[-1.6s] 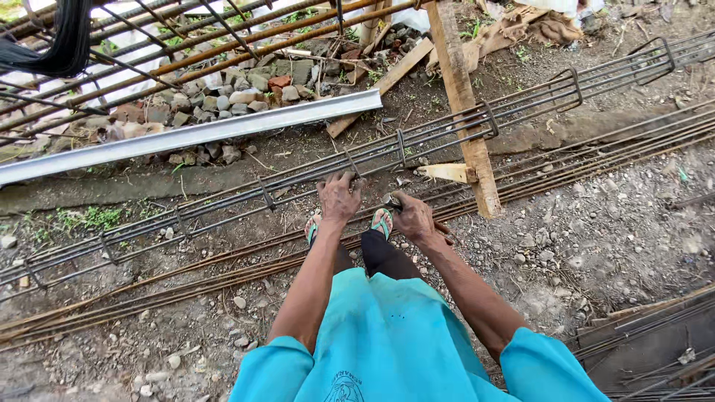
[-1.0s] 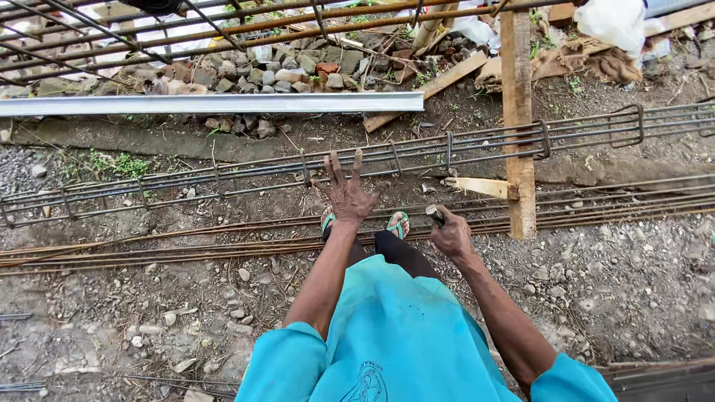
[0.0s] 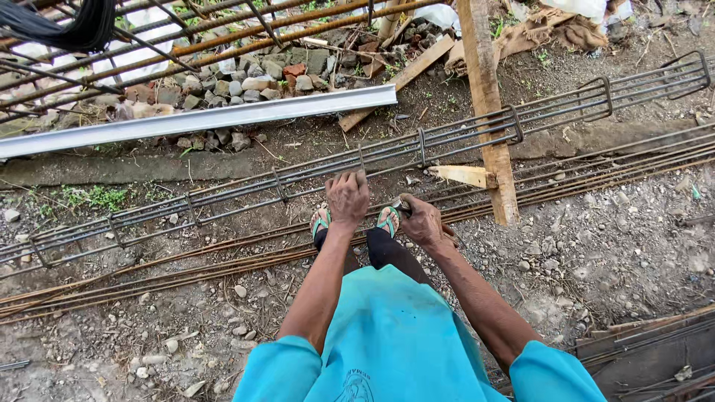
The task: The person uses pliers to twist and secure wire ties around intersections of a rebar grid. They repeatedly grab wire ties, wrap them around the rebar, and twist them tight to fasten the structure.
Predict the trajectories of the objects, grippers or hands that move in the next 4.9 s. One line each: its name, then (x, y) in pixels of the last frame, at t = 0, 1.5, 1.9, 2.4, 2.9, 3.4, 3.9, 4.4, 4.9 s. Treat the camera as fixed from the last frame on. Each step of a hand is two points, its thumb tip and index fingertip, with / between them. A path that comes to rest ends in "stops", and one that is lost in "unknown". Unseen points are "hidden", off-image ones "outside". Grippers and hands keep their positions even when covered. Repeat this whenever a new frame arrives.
red-handled steel pliers: (418, 217) (383, 207) (385, 207) (382, 208) (383, 203) (383, 199) (382, 200) stops
left hand: (362, 173)/(360, 181) (361, 176)/(360, 172) (360, 174)/(358, 170) (349, 169)/(348, 157) (359, 175)/(361, 169) (360, 181)/(360, 167) (360, 176)/(362, 170) (365, 181)/(371, 176) (368, 177)/(362, 180)
right hand: (403, 212)/(398, 197) (369, 183)/(376, 190) (364, 181)/(368, 187) (365, 180)/(368, 185) (364, 182)/(369, 191) (362, 181)/(369, 194) (362, 183)/(365, 197) (366, 186)/(368, 199) (368, 191)/(368, 194)

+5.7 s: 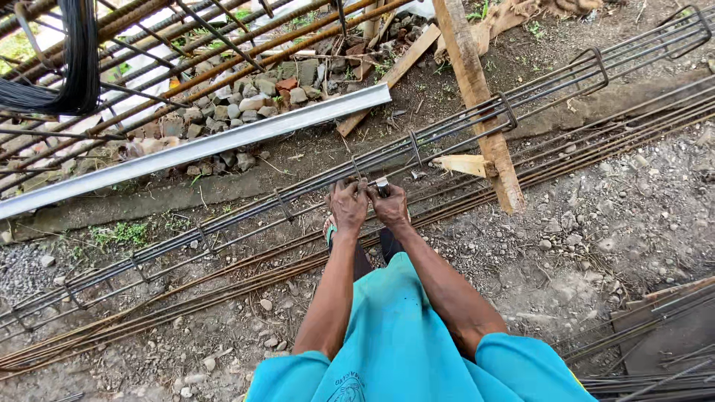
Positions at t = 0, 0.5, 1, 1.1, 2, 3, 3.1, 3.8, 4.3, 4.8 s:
red-handled steel pliers: (385, 197) (389, 196) (378, 197) (372, 197) (388, 218) (373, 223) (381, 222) (376, 228) (380, 233) (386, 237)
left hand: (362, 180)/(362, 187) (367, 180)/(366, 188) (367, 179)/(368, 186) (364, 178)/(365, 184) (368, 182)/(365, 192) (363, 182)/(360, 188) (367, 182)/(364, 189) (352, 205)/(356, 204) (355, 211)/(356, 199) (394, 194)/(394, 211)
right hand: (367, 188)/(370, 192) (372, 186)/(376, 191) (359, 196)/(368, 191) (363, 203)/(370, 190) (370, 194)/(373, 194) (360, 218)/(358, 209) (370, 214)/(364, 212) (374, 227)/(376, 216) (368, 234)/(366, 218) (384, 247)/(391, 241)

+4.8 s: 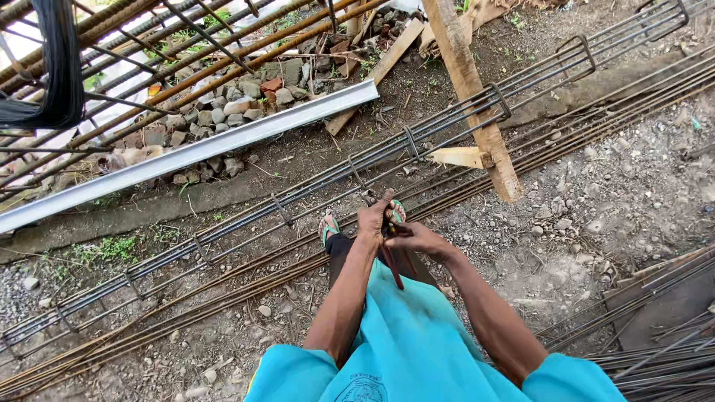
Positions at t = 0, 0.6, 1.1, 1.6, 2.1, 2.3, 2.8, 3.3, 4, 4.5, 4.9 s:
red-handled steel pliers: (388, 234) (390, 228) (384, 232) (415, 204) (434, 201) (454, 193) (424, 210) (371, 211) (407, 211) (481, 207) (505, 215)
left hand: (394, 191)/(394, 208) (397, 195)/(399, 208) (391, 199)/(398, 209) (402, 185)/(409, 185) (417, 191)/(430, 196) (391, 200)/(405, 201) (368, 209)/(382, 218) (337, 189)/(349, 196) (380, 190)/(384, 191) (440, 172)/(404, 150) (436, 148)/(395, 132)
right hand: (387, 245)/(392, 238) (383, 262)/(399, 248) (388, 246)/(386, 260) (412, 231)/(421, 240) (450, 223)/(454, 200) (451, 221)/(454, 230) (416, 208)/(404, 204) (345, 204)/(340, 196) (405, 216)/(406, 210) (468, 211)/(463, 212) (493, 214)/(494, 219)

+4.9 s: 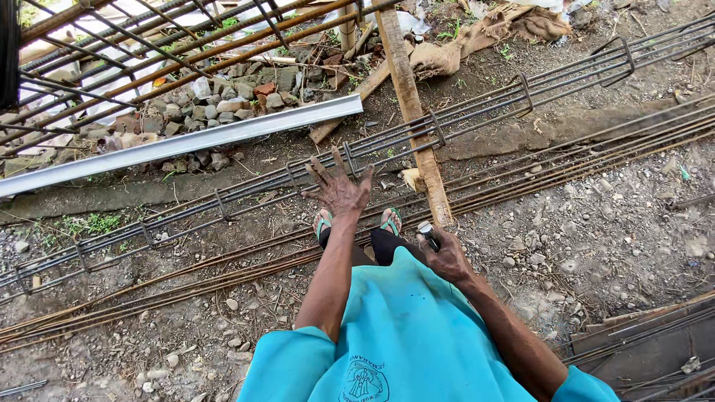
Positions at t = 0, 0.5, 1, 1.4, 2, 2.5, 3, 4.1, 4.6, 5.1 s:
red-handled steel pliers: (432, 240) (438, 242) (417, 210) (397, 198) (395, 191) (397, 187) (392, 189) (391, 181) (396, 178) (397, 187)
square steel rebar stirrup: (350, 160) (348, 157) (373, 147) stops
left hand: (371, 167)/(334, 147) (355, 170)/(350, 173) (380, 156)/(379, 165) (378, 158)/(377, 168) (381, 164)/(378, 160) (380, 152)/(377, 152) (373, 149)/(375, 152) (386, 156)/(379, 159) (380, 156)/(375, 159) (386, 161)/(381, 169)
right hand: (421, 237)/(422, 242) (429, 240)/(428, 244) (407, 204)/(402, 200) (397, 194)/(393, 183) (394, 191)/(391, 173) (387, 176)/(389, 171) (379, 161)/(383, 168) (379, 168)/(380, 167) (378, 168)/(381, 166) (377, 162)/(398, 174)

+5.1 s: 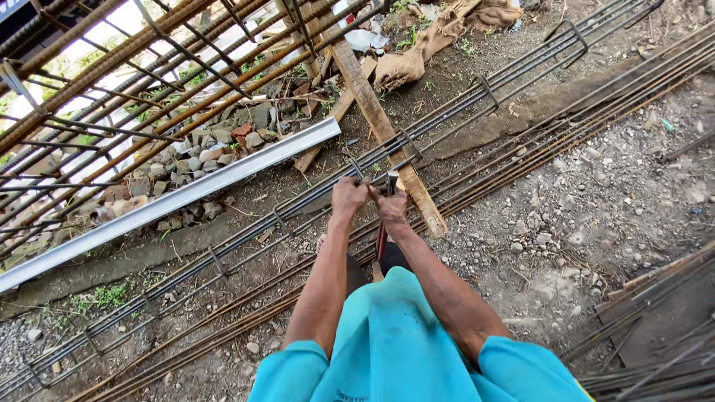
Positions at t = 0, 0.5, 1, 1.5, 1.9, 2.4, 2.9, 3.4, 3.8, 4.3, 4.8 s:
red-handled steel pliers: (388, 205) (378, 199) (382, 227) (373, 215) (409, 247) (389, 233) (391, 230) (394, 234) (390, 239) (393, 238) (446, 216)
left hand: (371, 184)/(368, 192) (369, 180)/(365, 193) (370, 182)/(367, 193) (372, 180)/(370, 189) (369, 201)/(359, 194) (366, 210)/(370, 204) (392, 200)/(373, 207) (391, 197)/(392, 206) (400, 214)/(399, 225) (404, 214)/(402, 223) (336, 248)/(328, 247)
right hand: (363, 187)/(387, 192) (369, 190)/(378, 189) (368, 211)/(382, 209) (365, 204)/(366, 204) (384, 233)/(396, 217) (383, 242)/(378, 223) (385, 255)/(393, 219) (392, 261)/(388, 260) (388, 271)/(386, 271) (391, 262)/(396, 268) (441, 237)/(442, 236)

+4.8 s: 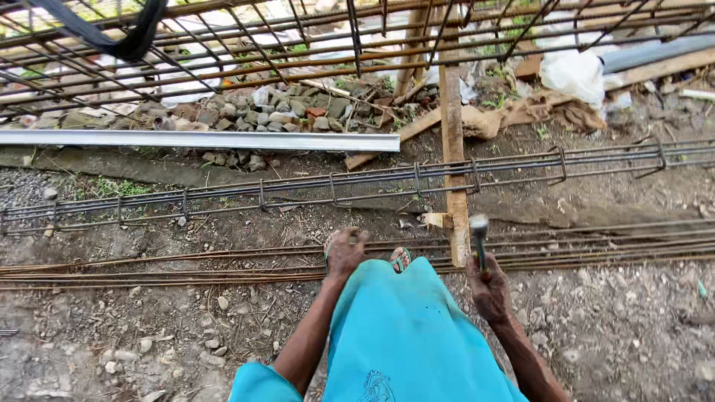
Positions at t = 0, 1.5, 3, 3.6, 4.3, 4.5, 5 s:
red-handled steel pliers: (480, 248) (510, 155) (462, 205) (427, 175) (416, 32) stops
bundle of black tie wire: hidden hidden (110, 43) outside (347, 24) stops
left hand: (366, 234)/(358, 231) (414, 207)/(400, 194) (137, 41)/(129, 26) outside (359, 18)/(359, 13) (355, 16)/(356, 19) (354, 8)/(354, 14)
right hand: (468, 264)/(469, 264) (504, 176)/(514, 176) (446, 218)/(444, 221) (405, 187)/(404, 194) (397, 27)/(396, 33) (392, 24)/(392, 33) (395, 6)/(392, 24)

